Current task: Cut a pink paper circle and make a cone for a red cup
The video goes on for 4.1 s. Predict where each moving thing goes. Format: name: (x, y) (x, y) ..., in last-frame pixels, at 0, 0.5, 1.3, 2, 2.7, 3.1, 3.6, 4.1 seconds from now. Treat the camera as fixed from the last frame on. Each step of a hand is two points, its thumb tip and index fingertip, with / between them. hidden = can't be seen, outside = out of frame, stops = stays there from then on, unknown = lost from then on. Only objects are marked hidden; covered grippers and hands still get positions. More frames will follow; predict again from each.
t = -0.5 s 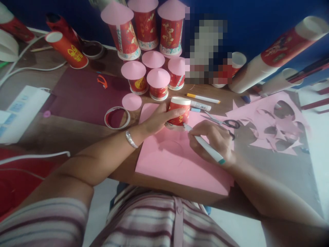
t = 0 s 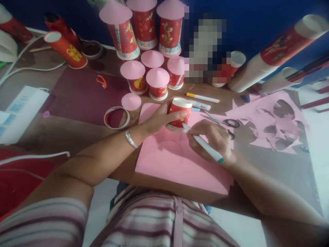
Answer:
left hand: (189, 114)/(187, 110) (186, 111)/(186, 109) (182, 104)/(184, 103) (183, 106)/(185, 102) (186, 108)/(185, 106) (186, 110)/(186, 106) (185, 107)/(185, 105) (185, 107)/(185, 105)

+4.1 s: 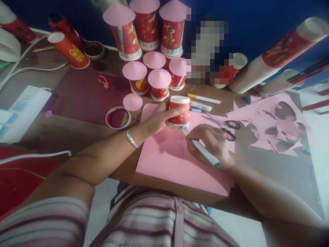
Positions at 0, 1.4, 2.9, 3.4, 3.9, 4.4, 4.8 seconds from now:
white marker with green end: (201, 148) (201, 149) (203, 146) (201, 148) (200, 148) (203, 151) (210, 127)
left hand: (186, 108)/(187, 106) (187, 111)/(187, 107) (184, 105)/(184, 102) (184, 106)/(185, 102) (186, 107)/(186, 104) (185, 106)/(185, 104) (180, 104)/(180, 101)
right hand: (192, 137)/(189, 144) (192, 138)/(189, 144) (194, 133)/(192, 142) (193, 137)/(191, 144) (192, 137)/(189, 144) (190, 139)/(189, 145) (198, 124)/(195, 124)

